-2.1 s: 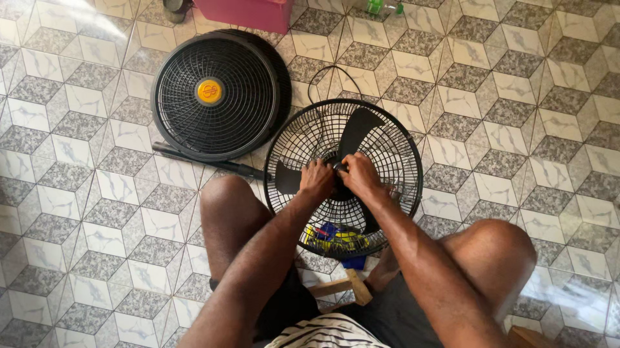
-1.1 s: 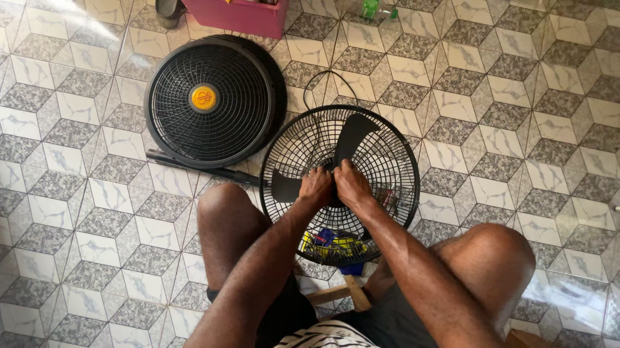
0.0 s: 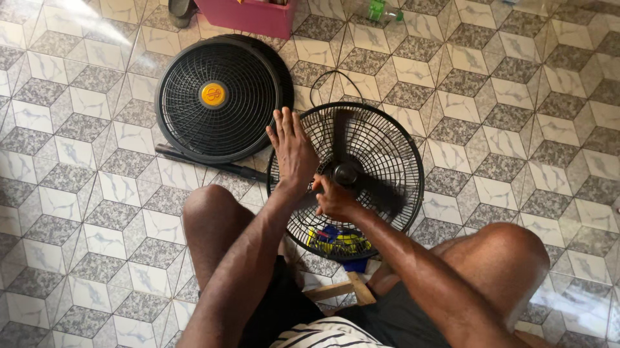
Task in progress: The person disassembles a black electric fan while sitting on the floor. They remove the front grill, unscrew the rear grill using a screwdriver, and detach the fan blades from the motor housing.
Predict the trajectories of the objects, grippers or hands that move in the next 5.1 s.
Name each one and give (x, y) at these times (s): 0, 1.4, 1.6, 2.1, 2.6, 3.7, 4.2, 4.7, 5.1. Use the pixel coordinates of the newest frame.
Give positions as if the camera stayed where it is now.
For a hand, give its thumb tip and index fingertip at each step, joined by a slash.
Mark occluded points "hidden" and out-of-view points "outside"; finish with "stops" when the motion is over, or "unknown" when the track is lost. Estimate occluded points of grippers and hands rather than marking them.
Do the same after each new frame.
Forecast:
left hand: (298, 143)/(291, 113) (309, 151)/(292, 124) (314, 147)/(293, 124) (310, 151)/(296, 127) (305, 142)/(280, 118) (324, 197)/(324, 174) (322, 191)/(326, 171) (326, 189)/(326, 176) (329, 191)/(325, 177)
right hand: (319, 197)/(317, 181) (361, 187)/(354, 174) (357, 193)/(356, 165) (360, 185)/(350, 176) (354, 177)/(353, 173) (349, 177)/(352, 170) (338, 186)/(346, 177) (336, 190)/(345, 180) (337, 191)/(345, 182)

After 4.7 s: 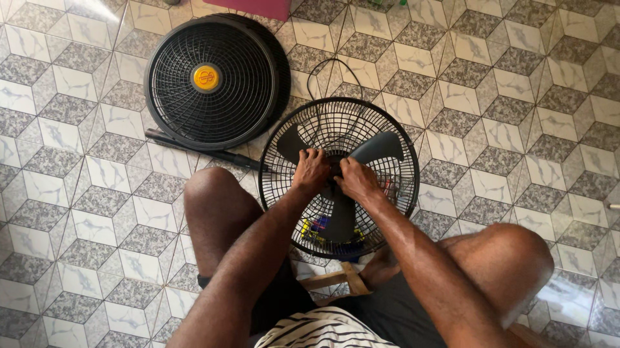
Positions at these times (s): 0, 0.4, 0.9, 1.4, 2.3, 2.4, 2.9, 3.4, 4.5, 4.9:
left hand: (325, 178)/(325, 165) (328, 180)/(324, 166) (327, 183)/(326, 160) (328, 177)/(330, 160) (326, 186)/(326, 165) (327, 184)/(325, 167) (323, 169)/(323, 147) (324, 176)/(318, 162) (321, 175)/(316, 164) (322, 178)/(318, 168)
right hand: (335, 179)/(345, 169) (336, 180)/(344, 171) (336, 180)/(343, 173) (336, 182)/(340, 173) (334, 180)/(344, 173) (333, 179)/(344, 172) (334, 178)/(345, 171) (333, 175)/(348, 169) (338, 180)/(330, 170) (328, 182)/(332, 174)

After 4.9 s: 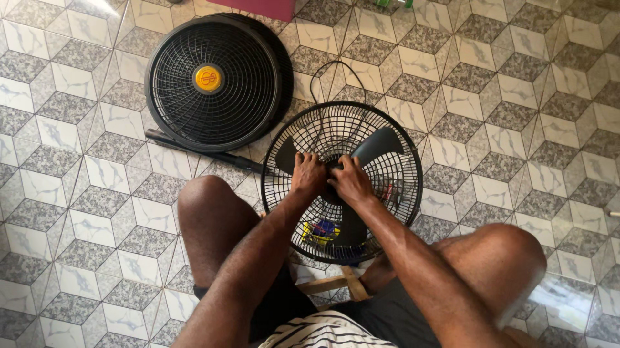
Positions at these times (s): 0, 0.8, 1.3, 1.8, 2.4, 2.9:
right hand: (330, 183)/(335, 175) (332, 175)/(332, 167) (339, 176)/(332, 168) (343, 178)/(337, 172) (331, 172)/(340, 163) (336, 184)/(339, 163)

